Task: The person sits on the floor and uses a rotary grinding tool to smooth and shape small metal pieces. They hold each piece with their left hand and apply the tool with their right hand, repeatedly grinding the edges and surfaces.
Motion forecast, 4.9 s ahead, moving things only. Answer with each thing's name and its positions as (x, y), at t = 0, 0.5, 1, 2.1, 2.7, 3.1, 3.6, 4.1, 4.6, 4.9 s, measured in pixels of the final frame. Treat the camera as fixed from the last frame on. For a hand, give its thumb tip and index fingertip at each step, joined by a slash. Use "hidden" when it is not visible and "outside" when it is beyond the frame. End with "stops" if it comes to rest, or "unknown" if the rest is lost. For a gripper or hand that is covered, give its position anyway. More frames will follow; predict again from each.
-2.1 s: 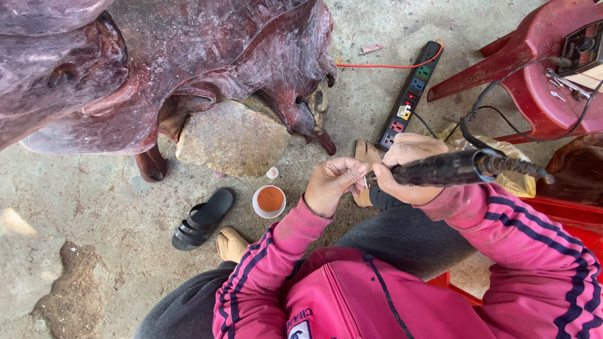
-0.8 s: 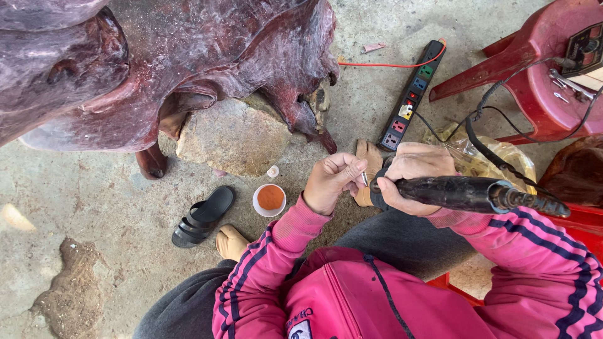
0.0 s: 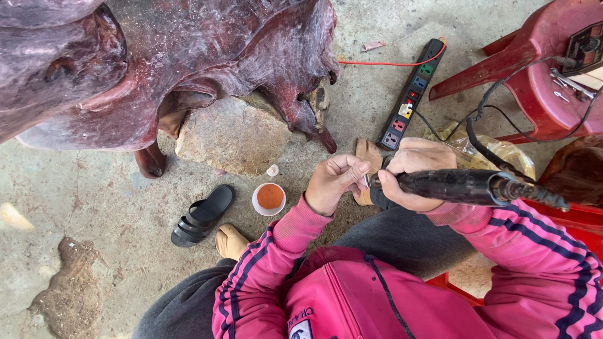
black corded rotary grinder: (450, 186) (442, 182) (457, 184) (442, 194) (441, 195) (467, 167) (457, 193) (453, 204) (453, 208) (446, 208)
left hand: (362, 165)/(365, 173) (364, 166)/(366, 173) (356, 161)/(363, 166) (362, 168)/(368, 173) (363, 169)/(367, 174) (358, 165)/(365, 170) (354, 162)/(362, 162) stops
right hand: (380, 172)/(395, 176) (376, 170)/(393, 175) (387, 168)/(401, 172) (377, 175)/(390, 182) (378, 179)/(392, 185) (397, 156)/(412, 162) (388, 176)/(402, 180) (385, 180)/(401, 186) stops

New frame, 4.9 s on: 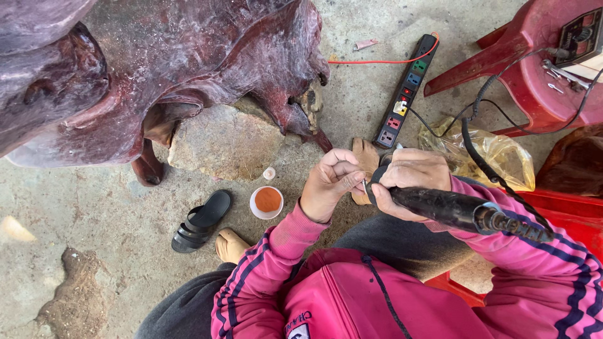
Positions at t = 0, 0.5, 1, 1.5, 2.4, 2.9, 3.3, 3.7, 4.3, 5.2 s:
black corded rotary grinder: (438, 206) (436, 206) (469, 205) (517, 248) (516, 245) (537, 241) (531, 239) (518, 245) (494, 243) (367, 165)
small tapered silver bit: (365, 186) (367, 186) (367, 175) hidden hidden (553, 78) stops
small slender metal bit: (551, 74) (551, 74) (551, 74) (551, 74) hidden hidden hidden hidden hidden (292, 182)
left hand: (358, 173)/(355, 161) (360, 174)/(356, 162) (347, 167)/(348, 158) (355, 149)/(361, 141) (501, 110)/(528, 104) (488, 95)/(489, 96) (484, 90)/(482, 92) (477, 78)/(480, 74) (346, 143)/(354, 145) (303, 167)/(312, 164)
right hand: (375, 183)/(390, 186) (374, 183)/(390, 187) (400, 176)/(415, 181) (450, 202)/(463, 212) (464, 203)/(473, 213) (480, 196)/(489, 207) (478, 195)/(486, 208) (466, 204)/(474, 215) (424, 211)/(439, 222) (309, 169)/(324, 171)

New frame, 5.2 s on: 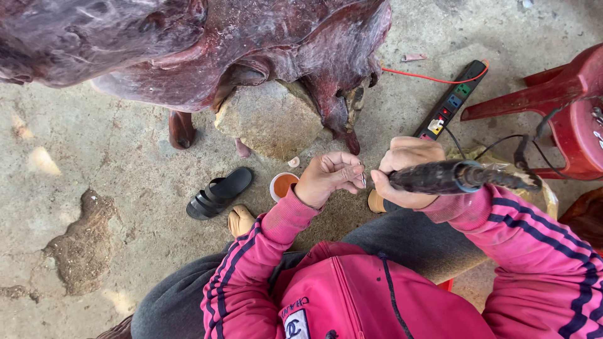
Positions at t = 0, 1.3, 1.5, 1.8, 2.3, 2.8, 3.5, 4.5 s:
black corded rotary grinder: (432, 178) (411, 192) (409, 198) (409, 200) (419, 190) (413, 203) (409, 203) (401, 204)
right hand: (374, 171)/(389, 176) (367, 182)/(381, 181) (367, 184)/(381, 184) (366, 185)/(379, 183) (372, 173)/(386, 176) (369, 186)/(381, 185) stops

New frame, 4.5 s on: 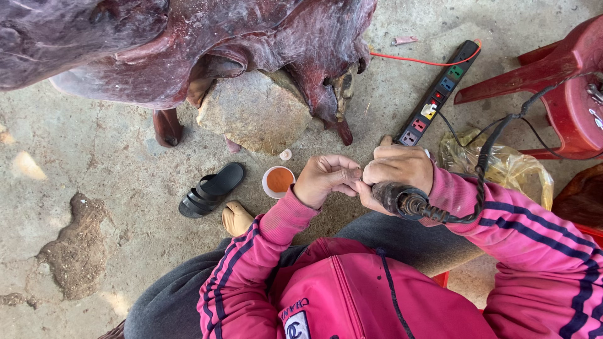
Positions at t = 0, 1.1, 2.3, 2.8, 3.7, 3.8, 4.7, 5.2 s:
black corded rotary grinder: (396, 198) (405, 199) (400, 202) (398, 207) (410, 199) (408, 204) (400, 206) (412, 192)

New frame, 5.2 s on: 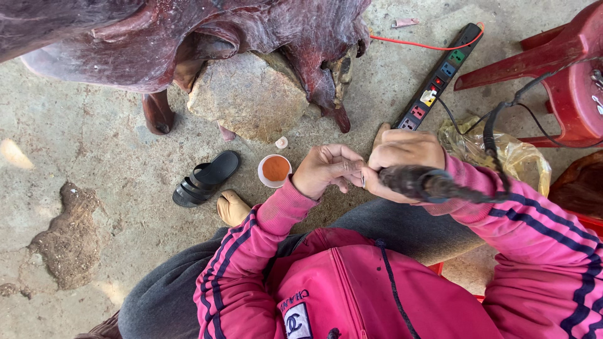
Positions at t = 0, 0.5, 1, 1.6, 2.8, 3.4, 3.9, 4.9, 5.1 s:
black corded rotary grinder: (413, 182) (435, 209) (438, 211) (437, 207) (429, 203) (428, 204) (426, 191) (439, 186) (430, 203)
right hand: (365, 171)/(380, 172) (374, 186)/(384, 185) (375, 181)/(385, 182) (377, 178)/(386, 178) (374, 182)/(385, 182) (374, 182)/(385, 181) (373, 173)/(387, 174) (377, 175)/(392, 177) (375, 187)/(387, 187)

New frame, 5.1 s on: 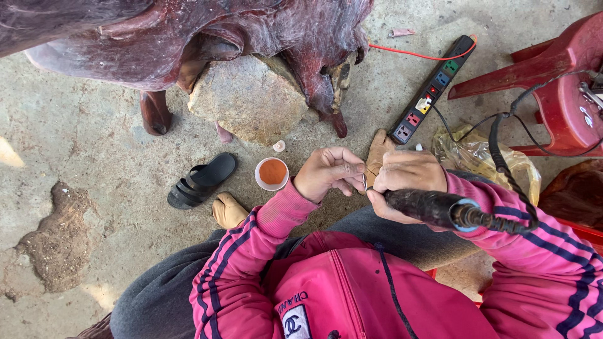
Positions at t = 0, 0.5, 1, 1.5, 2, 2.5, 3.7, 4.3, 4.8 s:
black corded rotary grinder: (426, 206) (434, 177) (426, 197) (436, 206) (428, 201) (424, 213) (427, 200) (423, 203) (419, 201)
right hand: (372, 190)/(384, 190) (374, 173)/(389, 172) (370, 184)/(384, 183) (376, 184)/(389, 184) (374, 181)/(387, 181) (373, 190)/(384, 189) (374, 182)/(387, 181) stops

